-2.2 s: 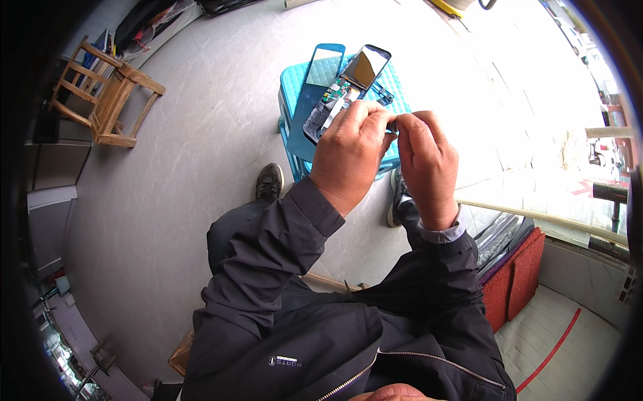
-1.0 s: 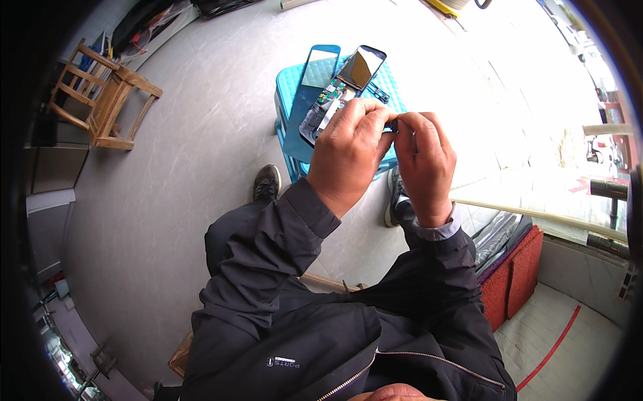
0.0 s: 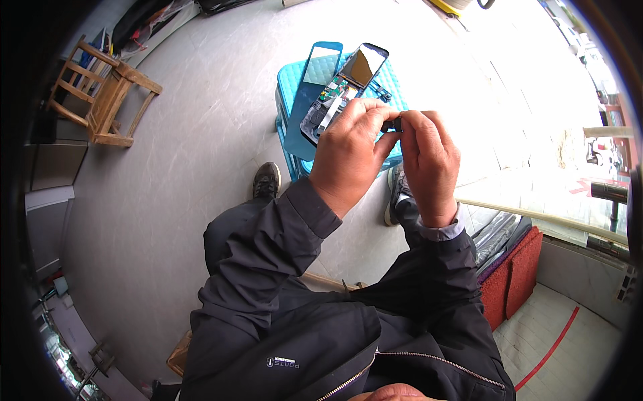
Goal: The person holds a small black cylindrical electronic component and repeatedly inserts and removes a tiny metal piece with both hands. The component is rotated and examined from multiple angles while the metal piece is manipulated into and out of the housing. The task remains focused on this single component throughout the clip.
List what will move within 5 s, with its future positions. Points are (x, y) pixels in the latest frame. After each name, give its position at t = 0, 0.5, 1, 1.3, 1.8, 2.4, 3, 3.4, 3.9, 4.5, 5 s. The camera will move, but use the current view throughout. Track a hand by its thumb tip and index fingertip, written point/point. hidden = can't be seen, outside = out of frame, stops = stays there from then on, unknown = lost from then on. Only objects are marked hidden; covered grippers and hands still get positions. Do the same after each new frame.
small black cylindrical component: (392, 125) (387, 125) (386, 122) (392, 124) (391, 127) (387, 124) (376, 106) (379, 108) (383, 111) (397, 115) (401, 115)
tiny silver metal piece: hidden hidden (398, 120) (399, 123) (398, 126) (396, 124) (385, 106) (388, 109) (393, 111) (405, 112) (412, 113)
left hand: (392, 135)/(396, 112) (394, 136)/(391, 114) (393, 134)/(390, 116) (393, 134)/(394, 119) (397, 137)/(395, 119) (397, 135)/(392, 121) (382, 114)/(381, 103) (385, 119)/(383, 105) (391, 120)/(388, 107) (399, 127)/(395, 111) (400, 126)/(397, 109)
right hand: (405, 123)/(404, 116) (404, 125)/(403, 115) (404, 138)/(407, 111) (405, 139)/(403, 119) (406, 135)/(406, 124) (404, 132)/(406, 122) (391, 116)/(392, 109) (395, 119)/(397, 112) (399, 123)/(404, 115) (406, 126)/(412, 115) (411, 126)/(419, 116)

